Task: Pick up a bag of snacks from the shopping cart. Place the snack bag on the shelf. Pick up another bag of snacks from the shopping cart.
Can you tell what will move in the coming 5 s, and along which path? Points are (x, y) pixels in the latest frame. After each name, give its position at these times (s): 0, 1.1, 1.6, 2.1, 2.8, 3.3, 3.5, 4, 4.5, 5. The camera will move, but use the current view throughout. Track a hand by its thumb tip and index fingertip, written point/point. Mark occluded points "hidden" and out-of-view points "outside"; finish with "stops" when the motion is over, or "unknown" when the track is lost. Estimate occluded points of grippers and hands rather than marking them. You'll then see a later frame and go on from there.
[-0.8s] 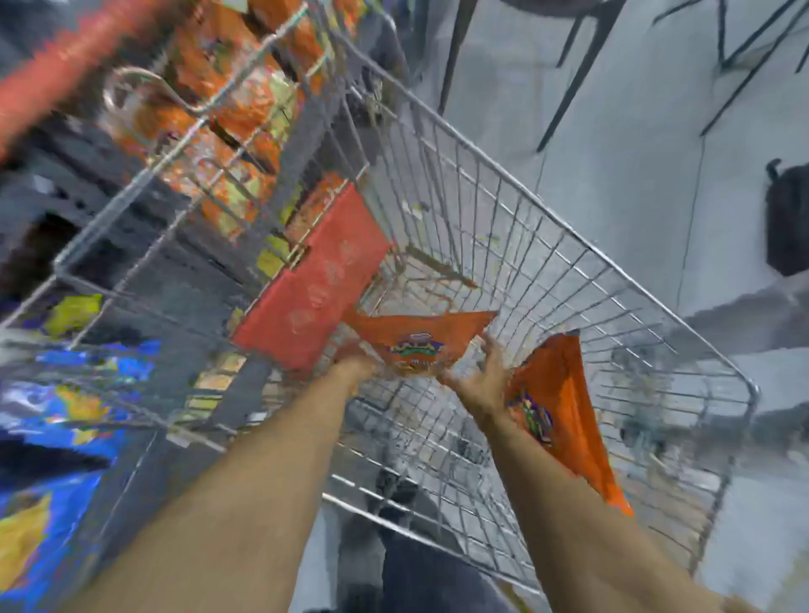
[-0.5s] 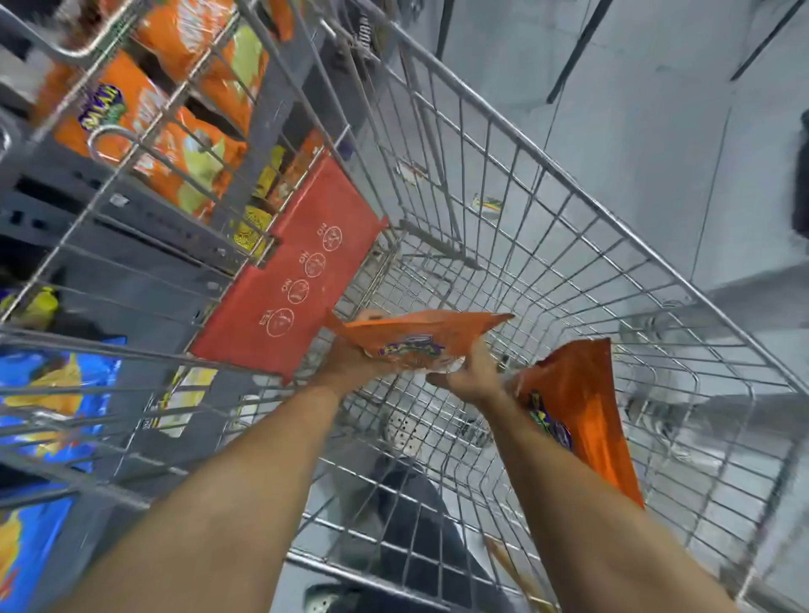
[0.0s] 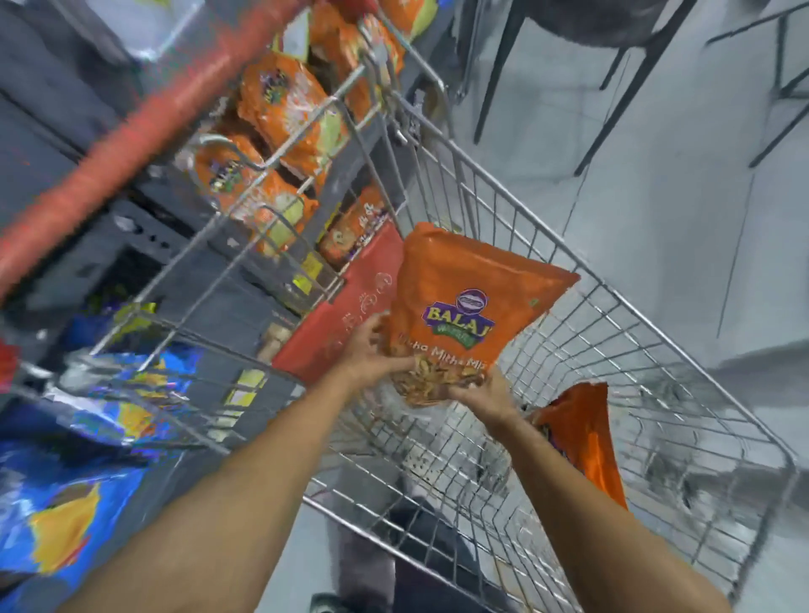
orange Balaji Tikha Mitha Mix snack bag: (582, 436) (582, 436) (582, 436) (582, 436) (582, 436) (582, 436) (582, 436) (574, 462) (581, 444) (542, 359)

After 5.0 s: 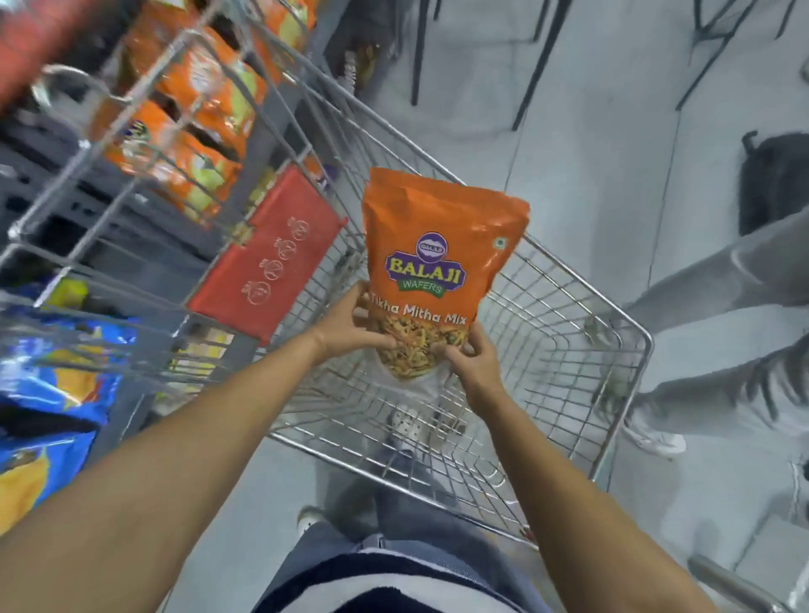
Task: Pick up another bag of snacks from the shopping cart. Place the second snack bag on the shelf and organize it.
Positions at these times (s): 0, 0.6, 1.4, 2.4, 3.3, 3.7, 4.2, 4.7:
orange Balaji Tikha Mitha Mix snack bag: (427, 272) outside hidden hidden hidden hidden hidden hidden
left hand: (399, 343)/(386, 285) outside unknown
right hand: (429, 350)/(442, 321) outside unknown

